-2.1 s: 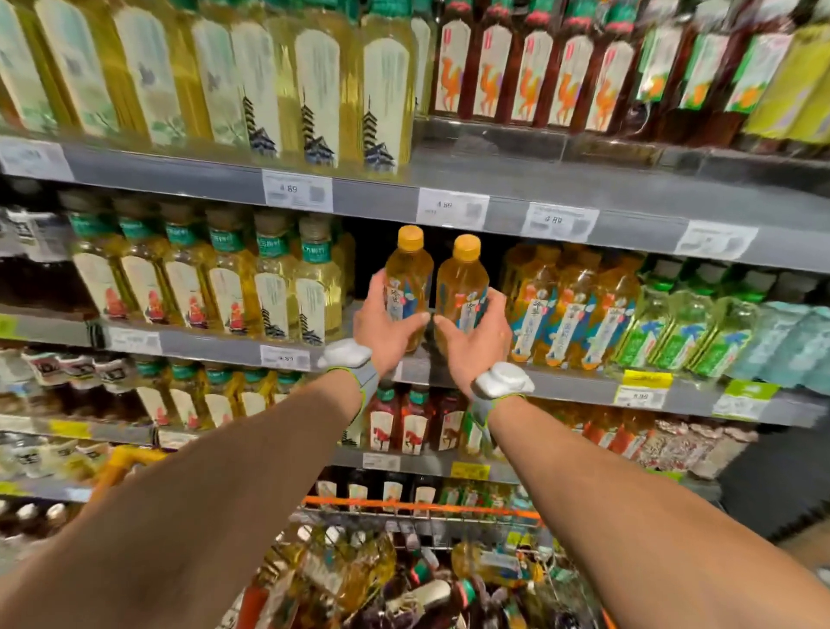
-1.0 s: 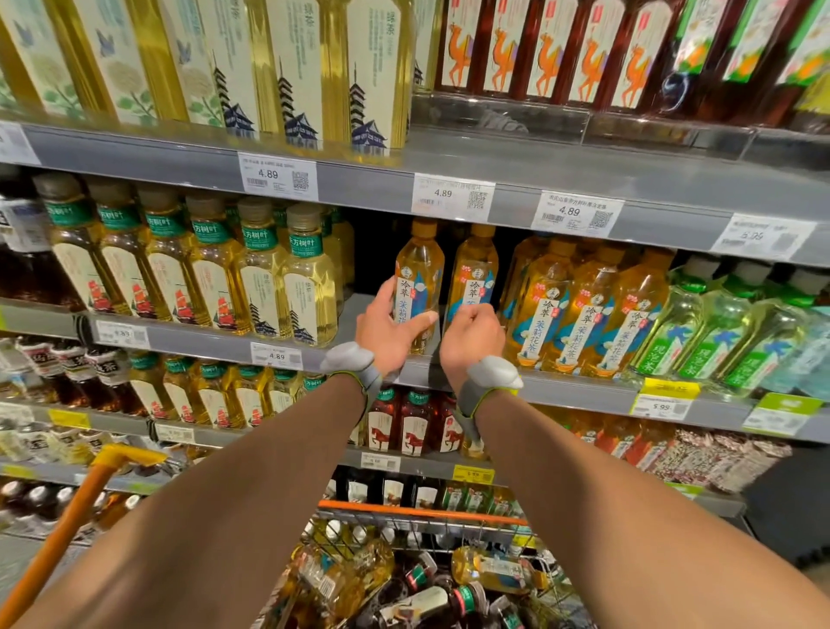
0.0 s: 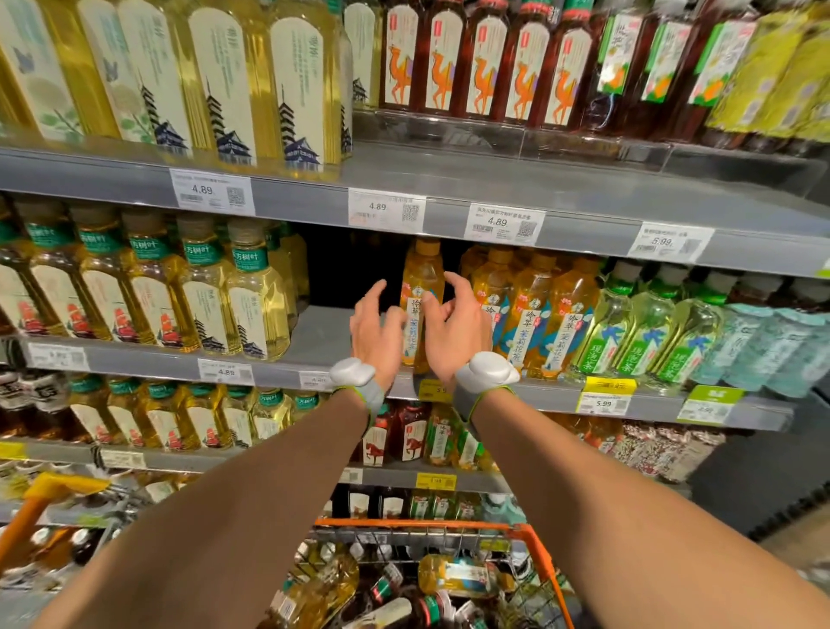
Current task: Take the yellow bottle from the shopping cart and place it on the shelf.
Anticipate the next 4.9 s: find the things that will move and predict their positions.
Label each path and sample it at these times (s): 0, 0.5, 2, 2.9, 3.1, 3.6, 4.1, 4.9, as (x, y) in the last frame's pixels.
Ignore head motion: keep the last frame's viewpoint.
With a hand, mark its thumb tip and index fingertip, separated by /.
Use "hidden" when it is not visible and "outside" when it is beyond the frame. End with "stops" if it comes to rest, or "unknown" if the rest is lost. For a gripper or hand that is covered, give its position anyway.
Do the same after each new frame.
yellow tea bottle: (420, 298) (434, 304) stops
left hand: (400, 309)/(385, 282) (420, 285)/(447, 302) (417, 466)/(402, 452) outside outside outside outside outside
right hand: (431, 288)/(449, 268) (446, 290)/(463, 266) (430, 488)/(435, 484) outside outside outside outside outside/(525, 626)

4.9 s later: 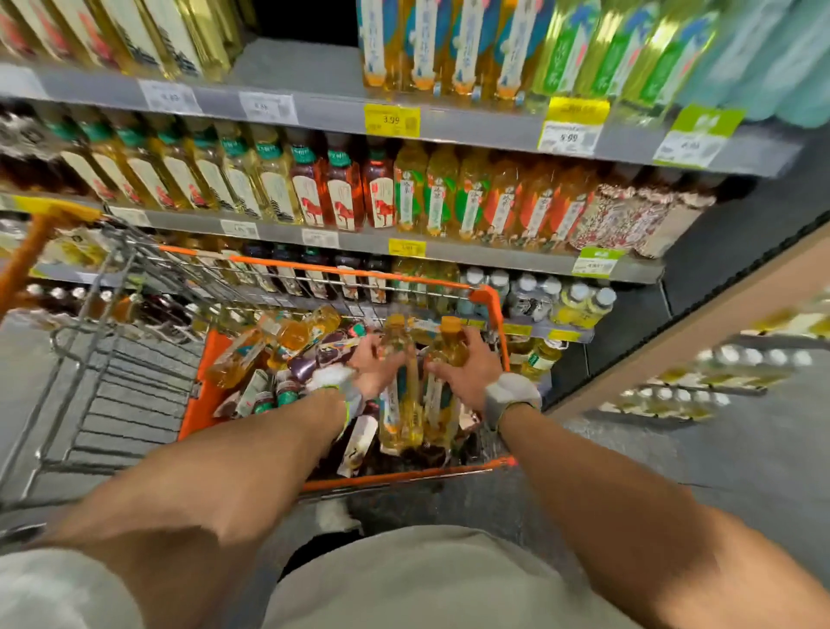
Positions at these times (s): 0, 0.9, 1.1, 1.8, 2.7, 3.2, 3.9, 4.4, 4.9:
yellow tea bottle: (399, 386) (418, 136) (384, 69) outside outside outside stops
yellow tea bottle: (444, 386) (483, 164) (461, 115) (441, 15) outside outside outside outside outside
left hand: (411, 358)/(388, 359) (453, 79)/(417, 84) (423, 47)/(391, 30) outside outside outside outside stops
right hand: (422, 363)/(454, 334) (468, 75)/(492, 92) (437, 36)/(476, 38) outside outside outside outside outside outside

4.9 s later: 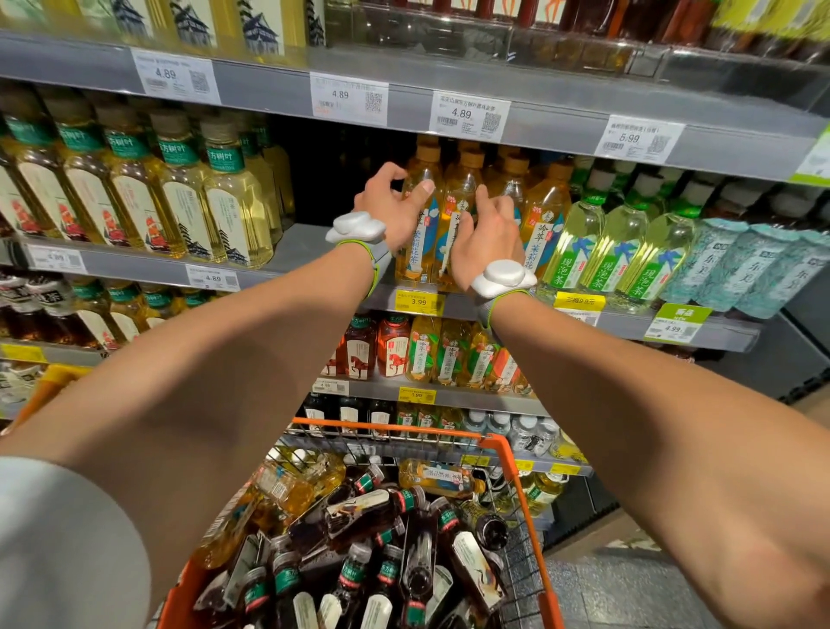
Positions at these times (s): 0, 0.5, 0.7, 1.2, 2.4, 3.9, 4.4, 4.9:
yellow tea bottle: (227, 529) hidden hidden hidden (214, 498) (256, 512) (440, 525) (649, 420)
yellow tea bottle: (281, 486) hidden hidden hidden (252, 473) (308, 493) (482, 509) (668, 408)
left hand: (428, 176)/(407, 174) (418, 202)/(393, 183) (433, 256)/(417, 243) (438, 400)/(437, 382) (222, 528)/(208, 519) (296, 507)/(278, 516) (463, 503)/(429, 491) (627, 414)/(541, 358)
right hand: (469, 211)/(483, 183) (478, 252)/(490, 246) (486, 281)/(488, 289) (501, 403)/(495, 408) (265, 481)/(284, 469) (308, 484)/(331, 495) (446, 483)/(473, 492) (612, 399)/(635, 371)

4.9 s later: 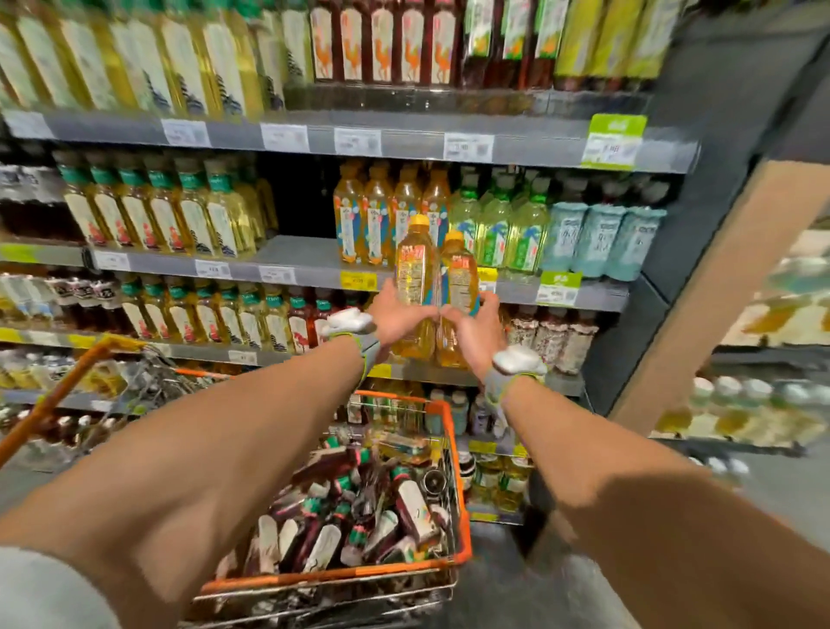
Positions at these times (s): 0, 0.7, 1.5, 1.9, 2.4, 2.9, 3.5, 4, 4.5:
yellow tea bottle: (415, 288) (396, 238) (388, 227) (399, 215) (406, 215) (410, 229) (408, 220) (408, 232) (408, 232)
yellow tea bottle: (456, 298) (434, 244) (424, 227) (444, 218) (441, 220) (442, 233) (436, 220) (435, 228) (435, 228)
left hand: (448, 314)/(408, 291) (393, 255)/(400, 242) (397, 225)/(383, 202) (410, 214)/(392, 186) (410, 218)/(394, 185) (414, 232)/(399, 198) (403, 212)/(393, 180) (390, 242)/(391, 225) (373, 353)/(373, 356)
right hand: (444, 309)/(472, 297) (434, 232)/(434, 246) (395, 222)/(432, 209) (419, 225)/(454, 198) (419, 229)/(452, 197) (422, 243)/(453, 210) (438, 206)/(449, 191) (423, 254)/(430, 253) (390, 350)/(395, 356)

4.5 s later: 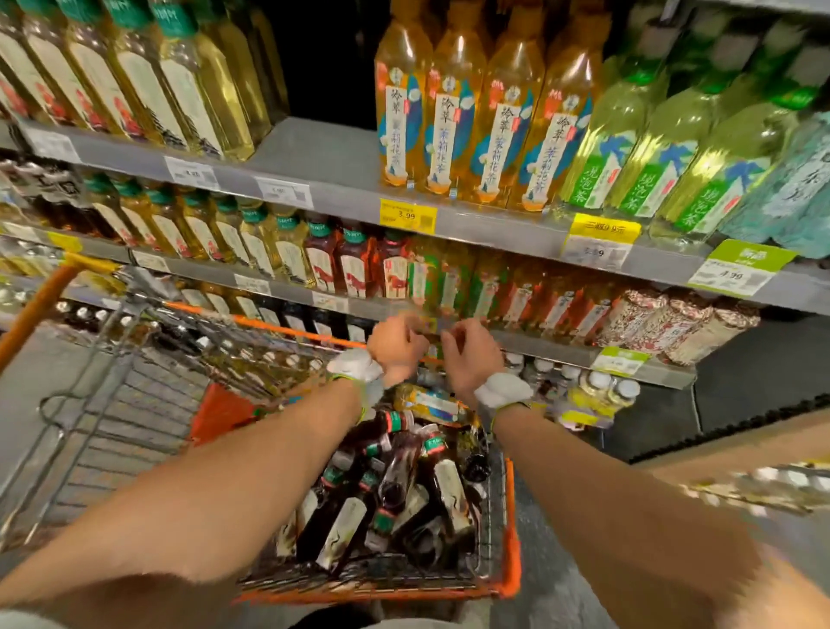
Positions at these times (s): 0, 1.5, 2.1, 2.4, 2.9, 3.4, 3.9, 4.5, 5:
yellow tea bottle: (304, 399) (304, 399) (314, 385) (314, 383) (308, 364) (374, 462) (332, 415) (303, 219) (333, 122)
yellow tea bottle: (432, 405) (387, 390) (375, 392) (377, 394) (368, 416) (448, 470) (427, 415) (362, 234) (409, 137)
left hand: (421, 326)/(420, 325) (358, 386)/(369, 386) (330, 394)/(315, 373) (330, 396)/(317, 371) (326, 372)/(302, 357) (376, 449)/(367, 441) (327, 474)/(368, 434) (332, 228)/(336, 214) (360, 159)/(353, 118)
right hand: (446, 327)/(452, 333) (390, 380)/(378, 393) (360, 381)/(369, 407) (360, 379)/(360, 406) (350, 388)/(356, 416) (424, 449)/(434, 451) (371, 445)/(420, 375) (334, 240)/(388, 239) (373, 164)/(454, 117)

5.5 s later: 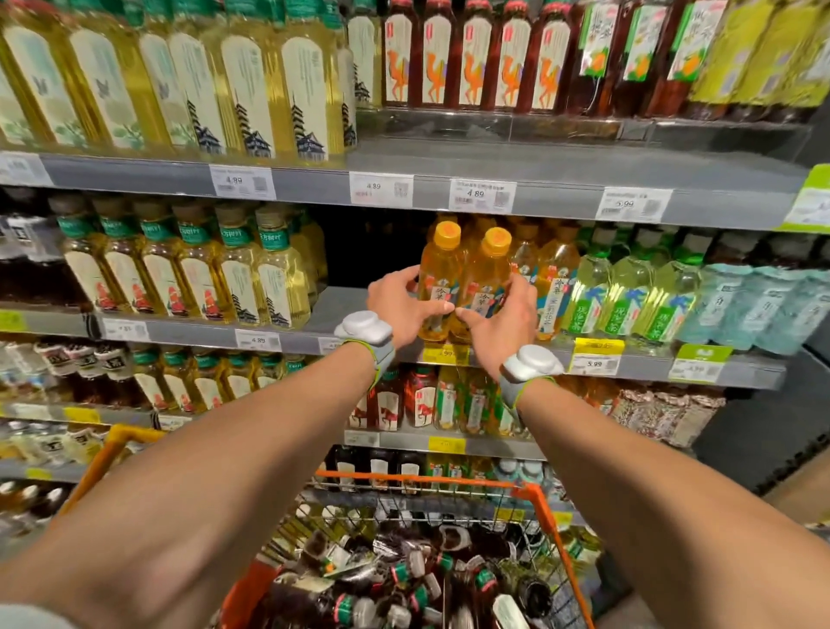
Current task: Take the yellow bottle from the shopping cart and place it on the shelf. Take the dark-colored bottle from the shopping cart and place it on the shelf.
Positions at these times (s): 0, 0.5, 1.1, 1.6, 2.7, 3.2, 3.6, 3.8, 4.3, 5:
left hand: (455, 301)/(440, 279) (458, 309)/(445, 287) (429, 283)/(430, 275) (425, 347)/(429, 339) outside outside unknown
right hand: (458, 305)/(502, 274) (462, 315)/(504, 283) (484, 287)/(498, 284) (464, 368)/(466, 373) outside outside outside outside (328, 600)/outside outside

